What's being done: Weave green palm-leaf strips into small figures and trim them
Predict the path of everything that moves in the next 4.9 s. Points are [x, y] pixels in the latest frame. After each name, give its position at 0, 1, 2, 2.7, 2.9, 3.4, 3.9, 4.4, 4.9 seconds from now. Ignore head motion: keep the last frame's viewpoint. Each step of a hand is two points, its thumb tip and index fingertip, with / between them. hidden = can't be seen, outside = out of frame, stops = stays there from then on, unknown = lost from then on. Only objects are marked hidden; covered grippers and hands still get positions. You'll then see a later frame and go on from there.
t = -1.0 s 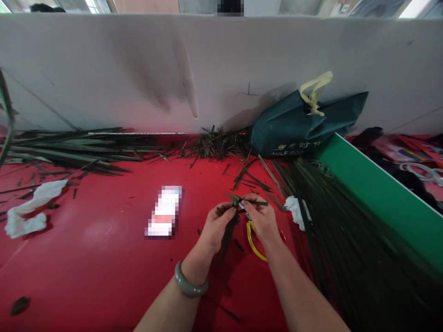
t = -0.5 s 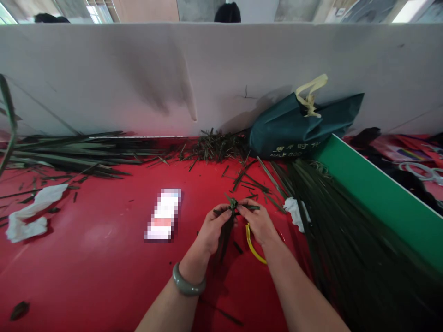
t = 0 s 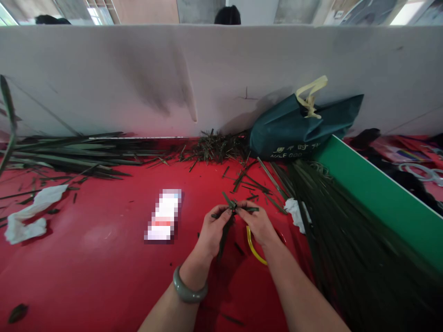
woven green palm-leaf figure: [231, 213] [229, 212] [232, 215] [233, 212] [230, 214] [217, 208] stops
left hand: [231, 211]/[232, 210] [230, 209]/[229, 208] [234, 212]/[235, 211] [238, 215]/[239, 210] [231, 209]/[231, 207] [215, 201]/[214, 198] [218, 204]/[217, 200] stops
right hand: [236, 209]/[235, 208] [247, 200]/[248, 194] [237, 207]/[234, 205] [238, 206]/[235, 205] [244, 203]/[241, 200] [223, 229]/[222, 231] [227, 223]/[222, 229] [222, 230]/[217, 234] [220, 235]/[217, 238]

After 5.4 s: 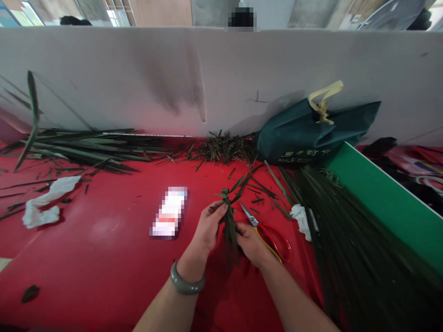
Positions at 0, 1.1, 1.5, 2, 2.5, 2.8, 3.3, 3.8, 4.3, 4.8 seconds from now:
woven green palm-leaf figure: [228, 209] [227, 213] [229, 213] [247, 221] [244, 225] [244, 226] [241, 220] stops
left hand: [227, 205]/[229, 205] [226, 205]/[226, 206] [229, 207]/[229, 207] [249, 220]/[248, 218] [245, 218]/[250, 222] [244, 218]/[248, 220] [243, 217]/[243, 215] [242, 216]/[242, 216] [238, 215]/[238, 216] [241, 217]/[242, 215]
right hand: [227, 230]/[222, 232] [224, 238]/[218, 239] [231, 230]/[231, 235] [254, 215]/[251, 208] [249, 220]/[245, 215] [249, 221]/[246, 213] [255, 215]/[251, 212] [256, 212]/[251, 214] [255, 217]/[251, 214] [245, 221]/[245, 221]

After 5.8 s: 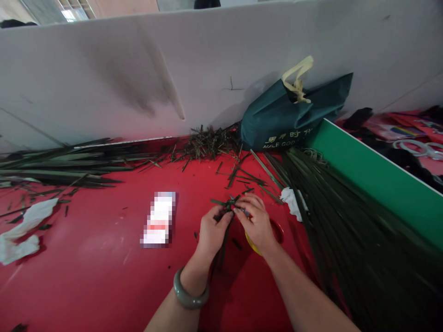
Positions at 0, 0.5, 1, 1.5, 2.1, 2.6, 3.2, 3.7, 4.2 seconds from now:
left hand: [232, 213]/[233, 207] [235, 216]/[238, 209] [236, 217]/[237, 214] [234, 219]/[235, 217] [228, 210]/[230, 207] [228, 210]/[225, 209] [230, 214]/[230, 209] [235, 220]/[232, 216] [235, 217]/[234, 215]
right hand: [237, 209]/[235, 205] [237, 210]/[235, 209] [235, 211]/[234, 211] [234, 213]/[233, 213] [244, 202]/[238, 199] [236, 210]/[230, 208] [234, 215]/[229, 217] [238, 214]/[241, 200] [233, 209]/[235, 197]

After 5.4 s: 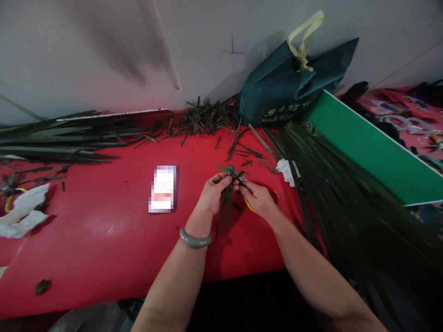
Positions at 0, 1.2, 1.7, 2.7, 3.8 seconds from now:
scissors with yellow and red handles: [248, 203] [274, 178] [269, 169] [275, 193] [283, 195]
right hand: [241, 188]/[236, 184] [274, 195]/[275, 180] [248, 173]/[258, 161] [267, 202]/[266, 190] [275, 198]/[267, 195]

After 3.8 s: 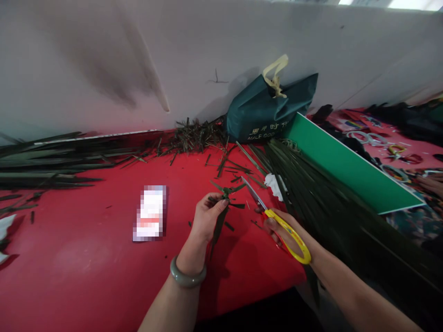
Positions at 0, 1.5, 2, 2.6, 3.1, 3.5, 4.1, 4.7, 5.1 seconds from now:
woven green palm-leaf figure: [226, 201] [223, 193] [225, 195] [225, 191] [237, 196] [228, 196] [223, 194] stops
scissors with yellow and red handles: [270, 215] [257, 206] stops
left hand: [227, 201]/[222, 200] [219, 194]/[220, 192] [221, 195]/[221, 195] [225, 200]/[225, 198] [229, 200]/[231, 198] [224, 198]/[224, 193] [220, 197]/[219, 198] [224, 200]/[222, 197] [224, 200]/[223, 197]
right hand: [264, 216]/[257, 213] [226, 194]/[223, 195] [229, 193]/[225, 193] [233, 191]/[232, 191] [238, 189]/[236, 191] [231, 195]/[230, 193] [227, 200]/[226, 201] stops

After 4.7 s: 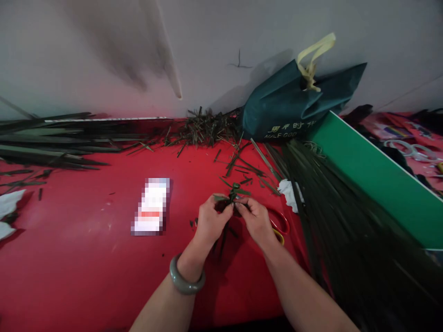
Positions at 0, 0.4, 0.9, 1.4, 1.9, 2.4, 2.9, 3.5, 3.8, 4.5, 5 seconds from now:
left hand: [231, 204]/[229, 201] [231, 204]/[230, 201] [230, 201]/[231, 200] [231, 201]/[233, 199] [227, 199]/[228, 199] [226, 198]/[227, 199] [226, 197]/[230, 197] [229, 202]/[230, 197] [226, 198]/[223, 192] [229, 199]/[231, 197] [232, 200]/[232, 198]
right hand: [236, 204]/[233, 205] [237, 204]/[234, 206] [233, 204]/[233, 197] [235, 203]/[235, 197] [235, 203]/[236, 204] [236, 203]/[236, 205] [242, 199]/[242, 198] [235, 201]/[234, 196] [231, 204]/[229, 201] [236, 202]/[234, 198] [236, 200]/[236, 199]

